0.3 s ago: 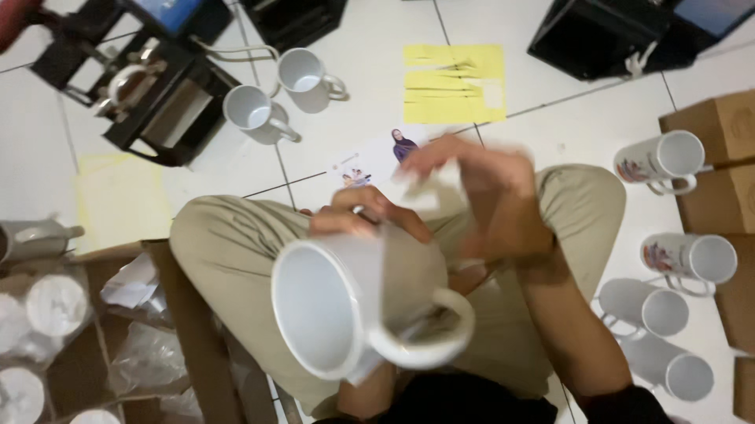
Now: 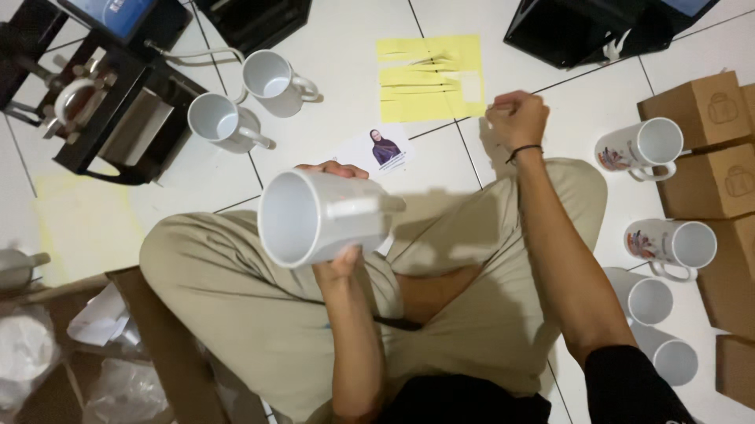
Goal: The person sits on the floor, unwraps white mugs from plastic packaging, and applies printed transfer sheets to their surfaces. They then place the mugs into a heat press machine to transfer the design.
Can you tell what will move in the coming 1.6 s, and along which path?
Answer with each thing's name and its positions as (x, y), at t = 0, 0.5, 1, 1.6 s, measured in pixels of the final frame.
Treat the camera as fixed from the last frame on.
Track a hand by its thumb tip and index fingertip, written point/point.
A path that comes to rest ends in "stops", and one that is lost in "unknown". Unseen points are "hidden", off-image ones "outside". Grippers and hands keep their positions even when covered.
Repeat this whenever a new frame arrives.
white mug: (324, 217) (346, 181) stops
left hand: (362, 264)/(330, 184) (376, 203)/(351, 172) (365, 201)/(341, 158) (389, 195)/(354, 164)
right hand: (487, 111)/(492, 98) (464, 110)/(481, 95) (471, 104)/(474, 96) (475, 102)/(480, 96)

